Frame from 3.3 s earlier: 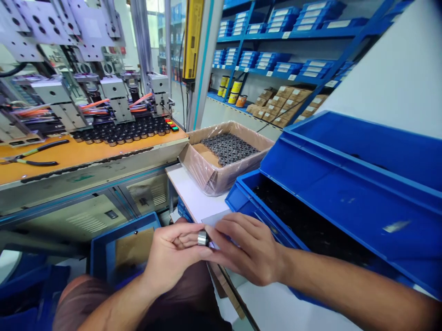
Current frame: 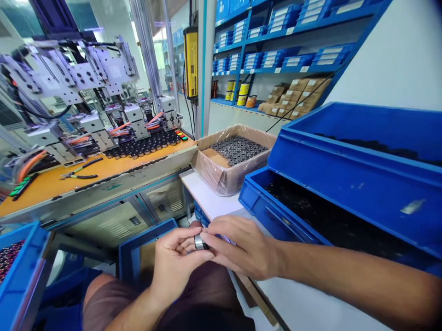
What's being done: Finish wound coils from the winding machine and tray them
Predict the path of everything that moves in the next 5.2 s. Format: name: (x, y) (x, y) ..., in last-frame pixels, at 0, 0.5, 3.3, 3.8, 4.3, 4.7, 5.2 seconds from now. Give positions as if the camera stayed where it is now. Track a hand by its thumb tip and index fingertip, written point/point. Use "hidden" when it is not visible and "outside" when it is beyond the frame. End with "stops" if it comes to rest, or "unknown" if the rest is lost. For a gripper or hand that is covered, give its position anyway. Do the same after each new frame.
silver metal stator core: (199, 242) (150, 293) hidden hidden hidden hidden hidden
black plastic end cap: (204, 242) (153, 285) hidden hidden hidden hidden hidden
wire cutters with black and yellow handles: (76, 173) (76, 173) (76, 173) (76, 173) (74, 177) (25, 150) (18, 136)
left hand: (213, 257)/(201, 231) (159, 303)/(155, 281) unknown
right hand: (213, 252)/(203, 241) (171, 294)/(143, 292) (77, 189)/(77, 179) (70, 180)/(73, 173) (83, 183)/(76, 177) (30, 157)/(30, 152) (32, 136)/(17, 153)

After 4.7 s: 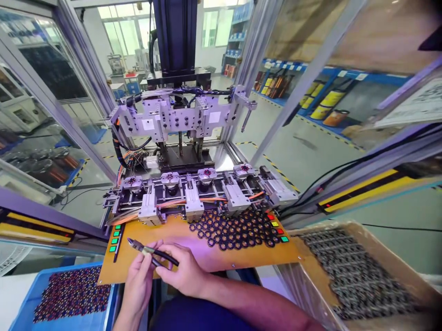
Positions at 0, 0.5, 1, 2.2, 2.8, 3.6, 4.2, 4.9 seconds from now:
wire cutters with black and yellow handles: (148, 252) (151, 252) (142, 193) (125, 176) (121, 175) (164, 167) (166, 165) (220, 155)
left hand: (151, 254)/(157, 244) (149, 261)/(160, 247) (158, 260)/(156, 253) (153, 257)/(153, 254) (153, 257)/(153, 255) (153, 255)/(154, 253) (153, 255)/(154, 253) (152, 250)/(150, 252)
right hand: (158, 272)/(153, 255) (163, 251)/(152, 274) (166, 194)/(160, 203) (132, 183)/(132, 185) (129, 184)/(130, 184) (171, 180)/(179, 178) (172, 178)/(178, 175) (216, 166)/(221, 168)

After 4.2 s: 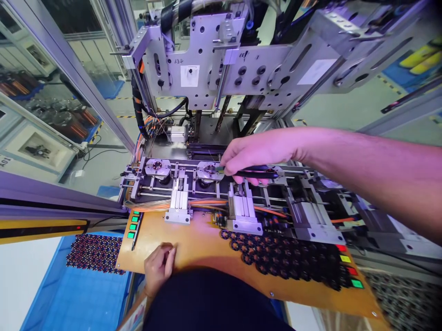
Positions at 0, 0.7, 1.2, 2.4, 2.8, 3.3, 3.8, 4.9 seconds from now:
wire cutters with black and yellow handles: (238, 172) (339, 162) (340, 165) outside outside outside (242, 291) (206, 257)
left hand: (172, 252)/(174, 250) (172, 249)/(168, 247) (177, 247)/(167, 238) (177, 245)/(167, 236) (178, 246)/(168, 236) (176, 245)/(167, 236) (184, 258)/(185, 255) (144, 210)/(142, 210)
right hand: (225, 183)/(237, 180) (309, 171)/(316, 174) (309, 180)/(325, 178) (410, 175)/(416, 176) (408, 175)/(416, 176) (416, 173)/(412, 175) (262, 314)/(229, 278) (234, 213)/(229, 202)

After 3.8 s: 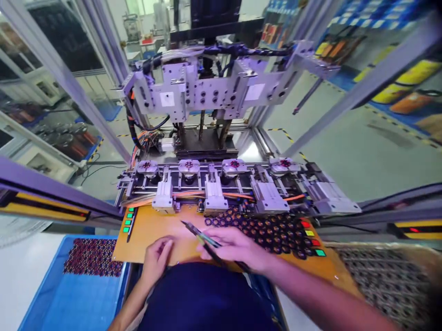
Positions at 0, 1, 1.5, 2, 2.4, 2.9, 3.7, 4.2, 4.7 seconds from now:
wire cutters with black and yellow handles: (206, 240) (191, 233) stops
copper-wound stator coil: (147, 165) (147, 165) (143, 171) (142, 171) (133, 190) (142, 217) (148, 222) (146, 231) (151, 229)
copper-wound stator coil: (189, 165) (189, 165) (184, 166) (179, 167) (172, 195) (180, 220) (178, 217) (169, 243) (162, 229)
left hand: (172, 240)/(174, 242) (137, 196)/(136, 198) (145, 174)/(145, 166) (147, 170)/(146, 163) (137, 197)/(137, 196) (147, 226)/(122, 227) (159, 225)/(135, 216) (153, 232)/(145, 225) (152, 231)/(146, 223)
right hand: (216, 249)/(198, 235) (202, 190)/(201, 184) unknown

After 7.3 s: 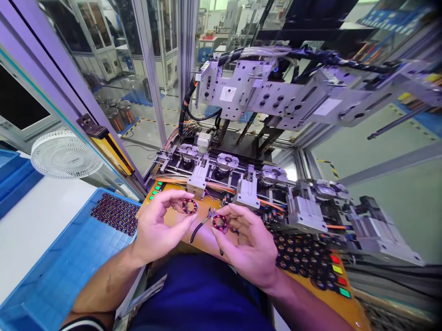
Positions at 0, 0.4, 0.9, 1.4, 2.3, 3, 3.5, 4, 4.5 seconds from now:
copper-wound stator coil: (189, 207) (195, 205) (169, 216) (170, 214) (171, 210) stops
copper-wound stator coil: (220, 222) (223, 222) (187, 220) (183, 218) (176, 214) stops
unwound stator with black caps: hidden hidden hidden hidden (234, 221) (201, 203) (189, 144) stops
left hand: (192, 215)/(187, 193) (195, 209)/(195, 191) (173, 220)/(171, 212) (192, 213)/(190, 204) (176, 221)/(169, 206) (201, 213)/(204, 194) (186, 221)/(183, 204) (184, 214)/(186, 207) (185, 214)/(186, 207)
right hand: (216, 229)/(229, 205) (222, 225)/(230, 205) (187, 223)/(184, 215) (244, 249)/(242, 240) (234, 229)/(228, 228) (205, 209)/(197, 209) (189, 147)/(189, 149) stops

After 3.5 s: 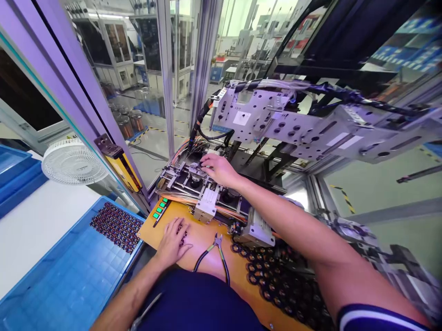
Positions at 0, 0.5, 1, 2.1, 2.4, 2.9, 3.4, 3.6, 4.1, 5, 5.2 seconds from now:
unwound stator with black caps: hidden hidden hidden hidden hidden (267, 277) (248, 272) (246, 278) (240, 249) (243, 178) (242, 179)
left hand: (191, 245)/(190, 226) (189, 237)/(191, 229) (190, 237)/(191, 229) (203, 182)/(202, 166) (204, 181)/(203, 166) (207, 196)/(207, 175) (232, 278)/(237, 261) (245, 286)/(250, 268) (228, 267)/(232, 248) (220, 258)/(223, 252) (218, 259)/(220, 253)
right hand: (201, 168)/(201, 169) (200, 168)/(197, 169) (200, 168)/(199, 171) (253, 237)/(245, 221) (289, 297)/(282, 281) (266, 289)/(260, 280) (254, 282)/(247, 277) (252, 291)/(250, 288) (245, 252)/(238, 252) (243, 181)/(240, 184) (252, 185)/(240, 182)

